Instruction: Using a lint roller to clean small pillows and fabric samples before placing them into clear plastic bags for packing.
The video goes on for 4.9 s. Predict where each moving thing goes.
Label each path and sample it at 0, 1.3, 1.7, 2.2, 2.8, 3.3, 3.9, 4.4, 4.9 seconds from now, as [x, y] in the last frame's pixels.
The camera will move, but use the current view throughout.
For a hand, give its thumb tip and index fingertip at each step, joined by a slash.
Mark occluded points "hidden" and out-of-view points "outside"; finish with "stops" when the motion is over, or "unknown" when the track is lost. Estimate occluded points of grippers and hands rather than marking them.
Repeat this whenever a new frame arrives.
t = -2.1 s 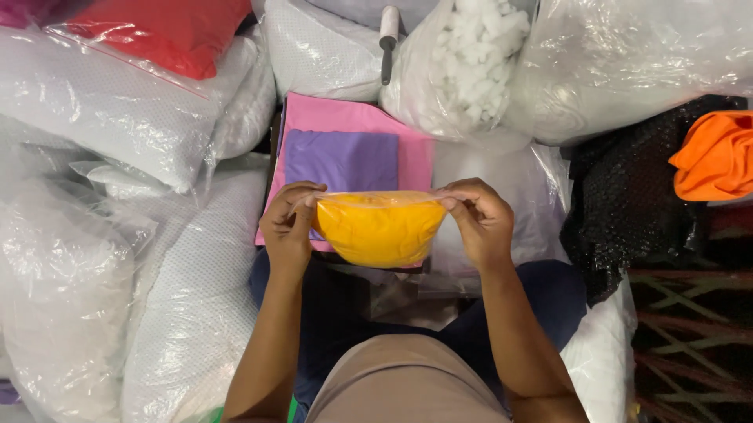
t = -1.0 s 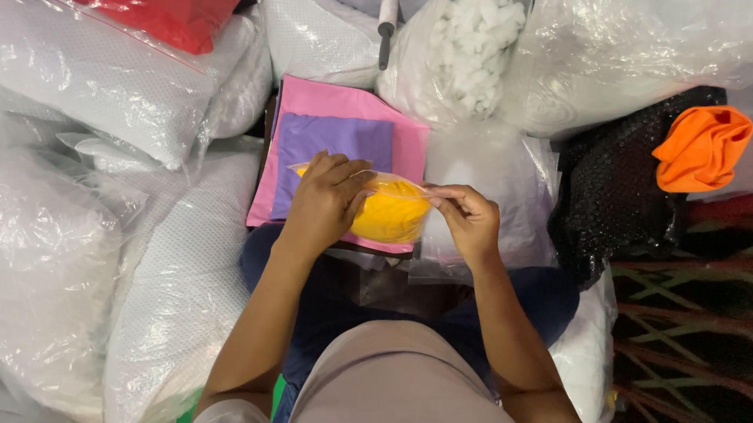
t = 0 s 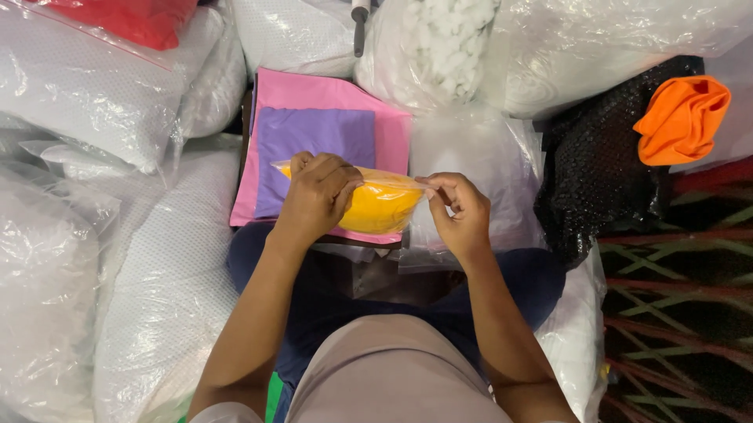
yellow pillow in clear zip bag: [362, 200] [358, 197] [359, 198] [360, 198] [366, 199] [368, 201] [371, 203] [374, 203] [377, 205]
left hand: [362, 179]/[361, 179] [362, 179]/[360, 178] [365, 181]/[363, 180] [366, 182]/[366, 180] [372, 183]/[370, 183] [371, 185]/[370, 184] [375, 188]/[374, 186] [377, 188]/[377, 186] [381, 189]/[380, 187]
right hand: [426, 187]/[426, 183] [428, 186]/[424, 184] [422, 188]/[421, 183] [415, 191]/[416, 185] [410, 189]/[412, 188] [407, 191]/[409, 191] [405, 189]/[406, 192] [398, 189]/[400, 191] [392, 191]/[394, 193]

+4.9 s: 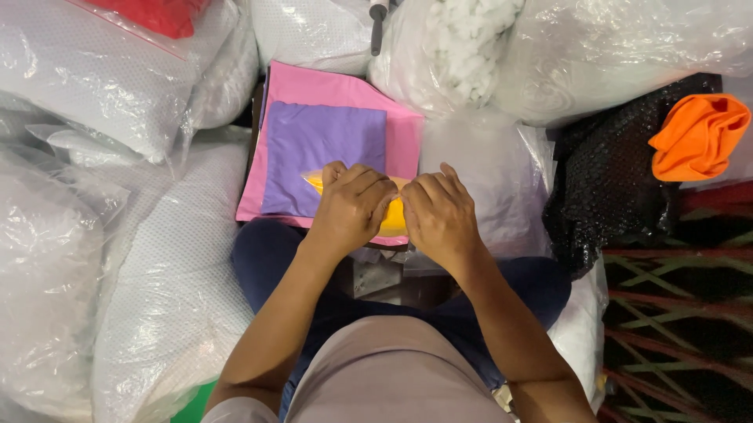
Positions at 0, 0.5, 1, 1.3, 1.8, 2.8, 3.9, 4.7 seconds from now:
left hand: [396, 192]/[395, 190] [394, 188]/[393, 185] [404, 192]/[402, 190] [406, 193]/[404, 191] [392, 188]/[387, 186] [355, 172]/[351, 173] [372, 181]/[365, 179] [382, 188]/[381, 187]
right hand: [406, 194]/[407, 196] [413, 192]/[414, 193] [416, 193]/[416, 195] [415, 194]/[414, 196] [412, 192]/[412, 187] [431, 187]/[429, 186] [423, 190]/[425, 189] [420, 191]/[420, 191]

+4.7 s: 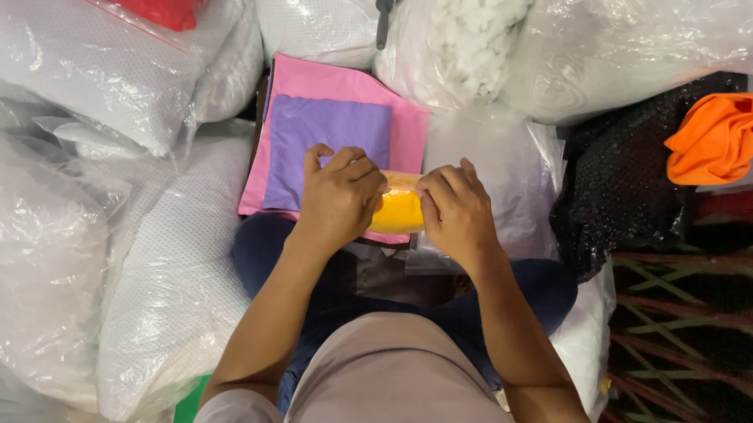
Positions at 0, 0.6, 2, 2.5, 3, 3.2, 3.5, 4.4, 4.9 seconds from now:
yellow pillow in clear zip bag: [393, 204] [401, 205] [404, 206] [399, 205] [401, 203] [400, 203] [399, 205] [388, 194] [371, 174]
left hand: [381, 188]/[380, 187] [394, 185]/[390, 194] [397, 191]/[392, 189] [389, 188]/[388, 182] [390, 186]/[389, 183] [390, 186]/[389, 183] [393, 185]/[390, 189] [347, 170]/[344, 172] [291, 149]/[294, 153]
right hand: [420, 191]/[420, 192] [418, 192]/[419, 192] [414, 189]/[416, 190] [417, 188]/[421, 189] [421, 189]/[421, 188] [422, 189]/[420, 187] [414, 187]/[414, 190] [438, 203]/[459, 162] [409, 169]/[433, 130]

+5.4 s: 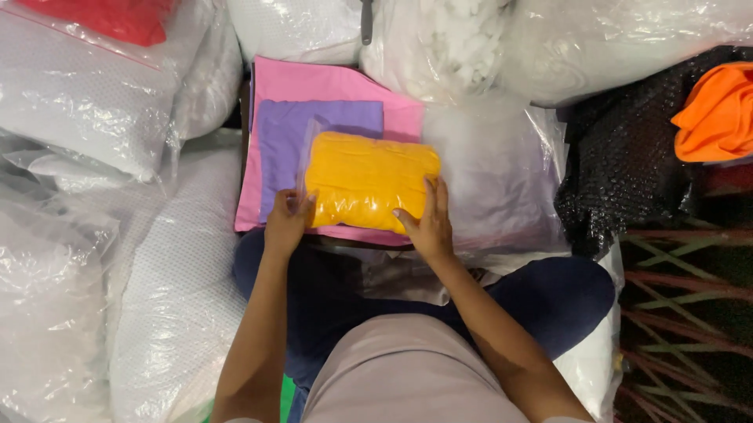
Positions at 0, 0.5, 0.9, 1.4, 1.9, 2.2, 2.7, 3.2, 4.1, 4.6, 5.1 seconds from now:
yellow pillow in clear zip bag: [371, 182] [370, 173] [371, 175] [368, 178] [391, 190] [392, 189] [390, 189] [385, 185] [391, 190] [405, 211] [403, 213]
lint roller with gray handle: [367, 7] [367, 7] [367, 7] [329, 8] [405, 171] [391, 199] [376, 224] [382, 243] [424, 222] [497, 162] [502, 173]
left hand: [312, 196]/[297, 192] [335, 198]/[308, 184] [346, 201]/[338, 194] [348, 204]/[339, 179] [367, 224]/[341, 196] [370, 231]/[342, 201] [367, 228]/[342, 198] [352, 208]/[334, 193] [331, 213]/[344, 217] [303, 227]/[305, 206] [366, 241]/[351, 211]
right hand: [390, 211]/[422, 175] [402, 167]/[412, 146] [380, 25]/[367, 43] [339, 67]/[334, 54] [418, 197]/[425, 187] [410, 220]/[417, 206] [400, 240]/[405, 226] [405, 253]/[413, 242] [438, 241]/[449, 229] [491, 189]/[480, 189] [489, 193]/[488, 193]

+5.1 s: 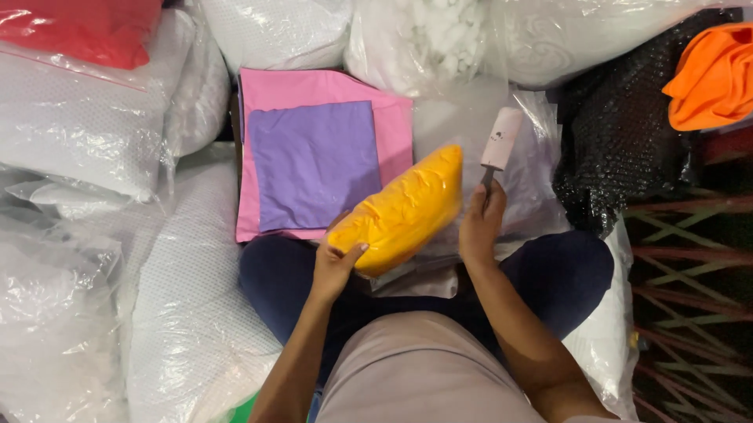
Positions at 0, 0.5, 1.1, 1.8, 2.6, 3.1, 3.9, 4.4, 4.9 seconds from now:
yellow pillow in clear zip bag: [399, 213] [384, 209] [371, 195] [358, 201] [302, 223] [303, 217] [337, 204] [356, 207] [369, 240]
lint roller with gray handle: [492, 165] [446, 176] [455, 179] [454, 215] [387, 144] outside stops
orange cloth: [713, 78] [713, 78] [713, 78] [713, 78] [713, 78] [713, 78] [691, 111] [392, 176] [387, 172]
left hand: [364, 244]/[347, 215] [358, 226]/[352, 215] [326, 207]/[334, 197] [304, 227]/[319, 231] [271, 247]/[262, 219] [273, 252]/[263, 225] [330, 249]/[324, 218] [363, 253]/[340, 217] [361, 283]/[352, 257]
right hand: [481, 185]/[481, 185] [448, 201]/[458, 196] [457, 207]/[463, 205] [460, 233]/[457, 224] [402, 172]/[399, 177] [357, 127]/[354, 118] [699, 147]/[729, 123] [393, 216]/[388, 198] [390, 224]/[368, 191]

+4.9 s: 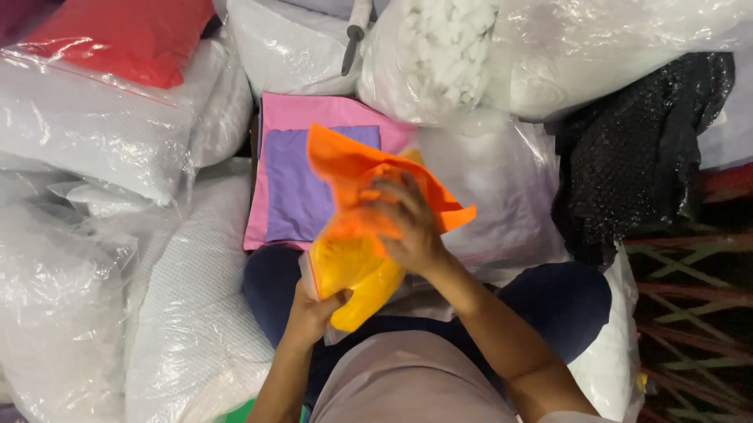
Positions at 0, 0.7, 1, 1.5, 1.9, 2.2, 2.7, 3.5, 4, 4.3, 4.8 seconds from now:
yellow pillow in clear zip bag: [365, 253] [369, 226] [353, 234] [332, 220] [366, 226] [352, 226] [373, 232] [375, 237] [360, 227] [360, 181] [333, 185]
orange cloth: [382, 188] [361, 235] [421, 185] [431, 187] [457, 174] [437, 237] [441, 241] [406, 194] [443, 156] [412, 226] [387, 207]
left hand: [354, 294]/[348, 268] [353, 276]/[349, 241] [333, 265]/[333, 237] [293, 240]/[318, 227] [306, 244]/[304, 233] [297, 263]/[230, 250] [330, 267]/[308, 258] [374, 247]/[354, 225] [312, 249]/[307, 229] [318, 225]/[319, 208] [320, 229]/[294, 208]
right hand: [381, 235]/[363, 204] [360, 254]/[345, 252] [423, 206]/[424, 185] [424, 224]/[426, 215] [449, 179]/[438, 162] [454, 195]/[434, 188] [460, 193]/[454, 184] [361, 236]/[361, 213] [437, 180]/[438, 163] [419, 200]/[394, 197] [356, 259]/[353, 235]

